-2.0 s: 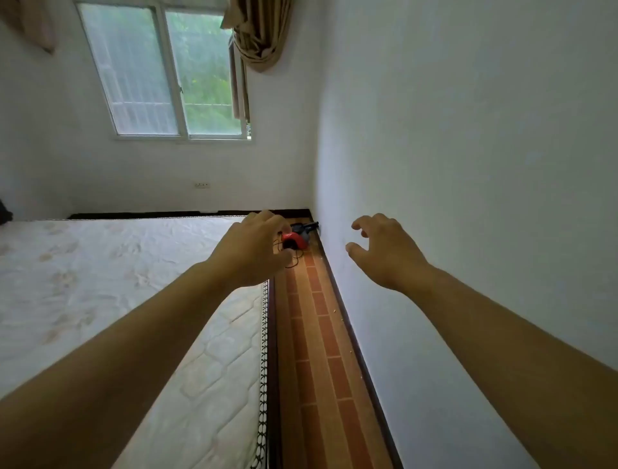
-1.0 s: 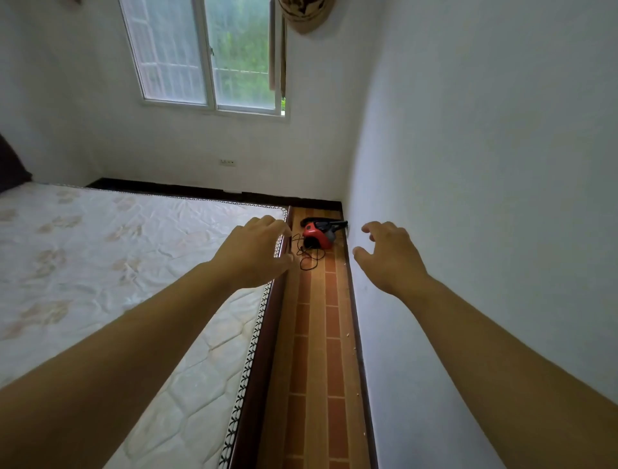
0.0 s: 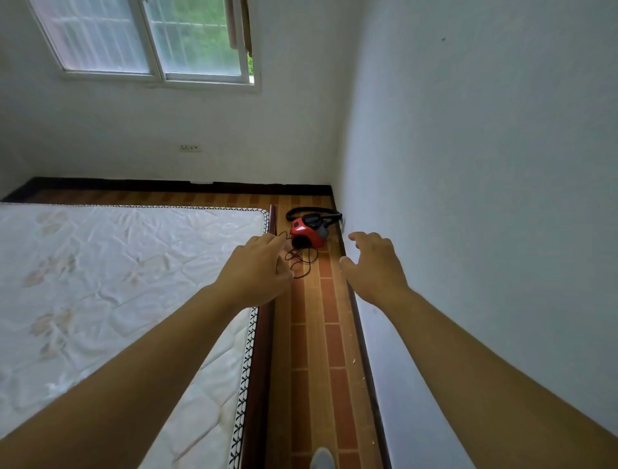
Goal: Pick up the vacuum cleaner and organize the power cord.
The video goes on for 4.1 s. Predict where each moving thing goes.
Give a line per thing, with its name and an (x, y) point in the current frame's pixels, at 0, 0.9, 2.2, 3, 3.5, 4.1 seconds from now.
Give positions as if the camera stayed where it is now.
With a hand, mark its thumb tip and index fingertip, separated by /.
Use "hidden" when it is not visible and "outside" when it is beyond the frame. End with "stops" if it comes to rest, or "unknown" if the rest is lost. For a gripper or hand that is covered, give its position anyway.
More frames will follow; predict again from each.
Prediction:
left hand: (290, 265)/(290, 244) (299, 180)/(298, 169) (299, 136)/(298, 132) (306, 121)/(306, 117) (303, 116)/(303, 113) (273, 107)/(277, 105)
right hand: (342, 255)/(349, 232) (326, 178)/(329, 170) (314, 132)/(316, 129) (318, 121)/(319, 120) (314, 117)/(315, 117) (289, 111)/(291, 113)

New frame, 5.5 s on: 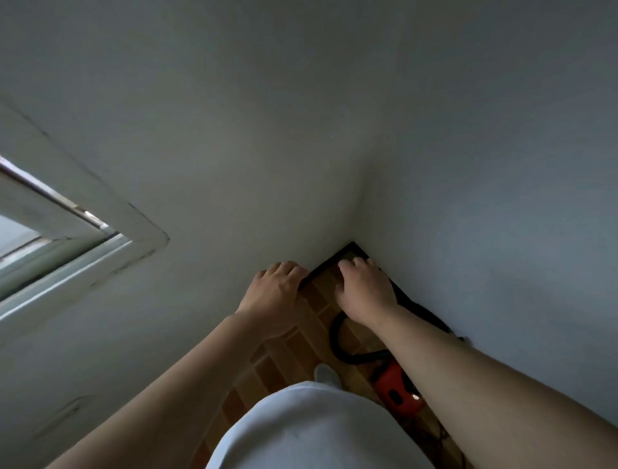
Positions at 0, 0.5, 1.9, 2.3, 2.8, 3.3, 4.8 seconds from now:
red and black vacuum cleaner: (398, 387) (398, 387) (398, 387) (398, 387) (398, 387) (398, 387) (390, 366)
left hand: (305, 294)/(308, 266) (321, 359)/(335, 327) outside/(446, 458) (416, 449)/(436, 437) (417, 448)/(431, 435) (396, 422)/(411, 409) (401, 366)/(402, 369)
right hand: (339, 281)/(342, 274) (366, 373)/(377, 362) outside outside outside (417, 441)/(428, 437) (385, 390)/(409, 385)

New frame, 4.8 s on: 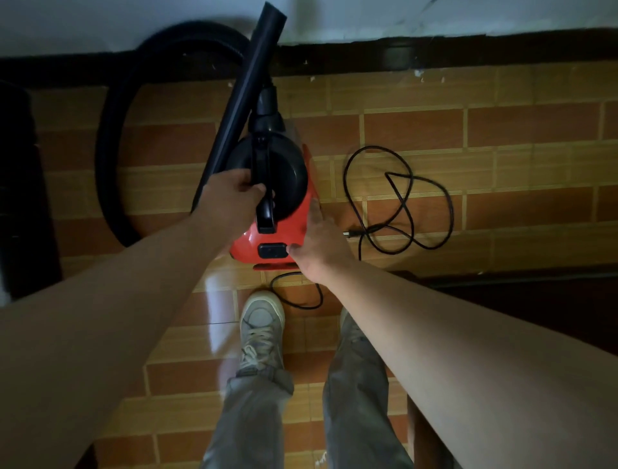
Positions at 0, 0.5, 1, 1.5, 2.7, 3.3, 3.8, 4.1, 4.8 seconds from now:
black power cord: (391, 211) (391, 211) (391, 211) (390, 207) (387, 224) (370, 244) (345, 288) (328, 310) (321, 330)
left hand: (263, 185)/(273, 185) (294, 244)/(299, 228) (348, 311)/(350, 277) (336, 307)/(345, 273) (356, 308)/(354, 314) (356, 353)/(364, 367) (309, 433)/(308, 442) (280, 443)/(260, 456) (290, 389)/(297, 393)
right hand: (292, 243)/(315, 190) (374, 270)/(377, 250) (384, 273)/(383, 250) (381, 267)/(380, 246) (396, 248)/(394, 251) (385, 291)/(375, 284) (345, 370)/(328, 370) (334, 390)/(324, 389) (299, 421)/(288, 429)

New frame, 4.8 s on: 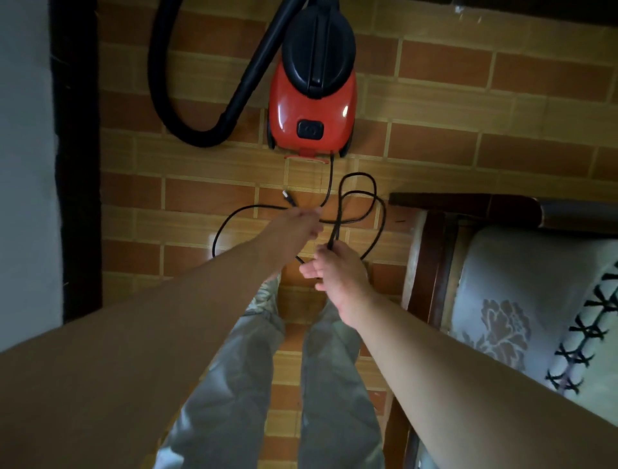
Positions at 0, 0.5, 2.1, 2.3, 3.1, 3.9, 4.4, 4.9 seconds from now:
black power cord: (338, 218) (322, 235) (330, 249) (339, 251) (313, 235) (303, 237) (305, 245) (297, 241)
left hand: (321, 214)/(325, 223) (299, 232)/(316, 227) (311, 242)/(319, 236) (338, 243)/(343, 233) (316, 232)/(319, 230) (312, 221)/(305, 231) (320, 222)/(318, 227) (312, 216)/(315, 232)
right hand: (323, 246)/(312, 252) (356, 248)/(376, 231) (339, 235)/(335, 248) (330, 230)/(322, 237) (338, 241)/(331, 247) (337, 214)/(330, 223) (326, 208)/(315, 212) (337, 229)/(326, 235)

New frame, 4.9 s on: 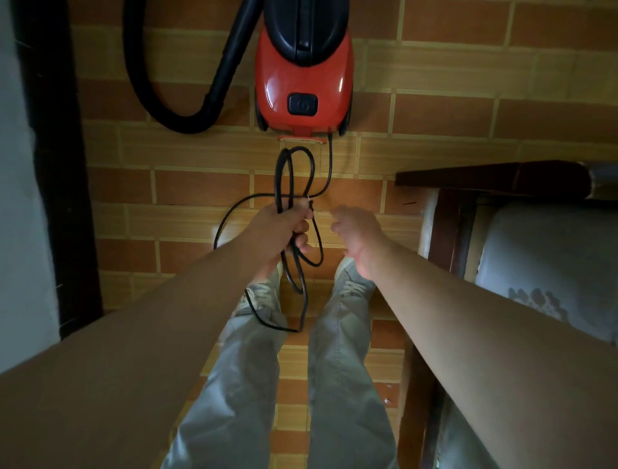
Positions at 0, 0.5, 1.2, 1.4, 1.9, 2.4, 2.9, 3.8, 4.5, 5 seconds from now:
black power cord: (292, 230) (254, 251) (239, 321) (243, 328) (245, 318) (238, 299) (233, 281) (241, 225) (255, 216) (272, 230)
left hand: (306, 202)/(311, 219) (261, 213)/(248, 234) (249, 313)/(241, 317) (251, 326)/(244, 331) (250, 310)/(241, 307) (249, 286)/(251, 286) (234, 267)/(237, 269) (252, 231)/(242, 236) (278, 206)/(259, 207) (288, 196)/(277, 221)
right hand: (336, 215)/(325, 222) (318, 255)/(311, 256) (280, 320)/(271, 327) (283, 328)/(271, 337) (278, 319)/(276, 325) (259, 308)/(270, 297) (247, 264)/(247, 269) (264, 184)/(253, 178) (315, 194)/(316, 205) (310, 225)/(300, 224)

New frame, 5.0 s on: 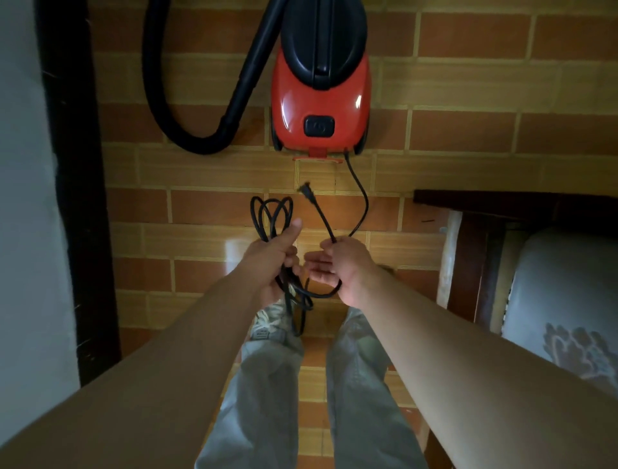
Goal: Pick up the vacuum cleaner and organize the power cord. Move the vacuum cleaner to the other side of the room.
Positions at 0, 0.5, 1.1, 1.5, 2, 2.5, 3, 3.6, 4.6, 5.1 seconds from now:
black power cord: (290, 256) (354, 228) (409, 91) (362, 19) (348, 18) (336, 24) (326, 5) hidden hidden hidden
black vacuum hose with wand: (257, 58) (257, 58) (257, 58) (298, 36) (306, 50) (305, 44) (302, 44) outside hidden hidden
left hand: (306, 223)/(295, 248) (388, 202)/(382, 229) (337, 57)/(335, 57) (280, 12)/(268, 9) (276, 12)/(272, 10) (276, 10)/(271, 15) outside/(255, 4) unknown
right hand: (328, 250)/(318, 249) (326, 245)/(322, 236) (370, 108)/(375, 112) (327, 17)/(334, 7) (319, 5)/(327, 15) (301, 24)/(311, 25) (292, 21)/(292, 16) unknown

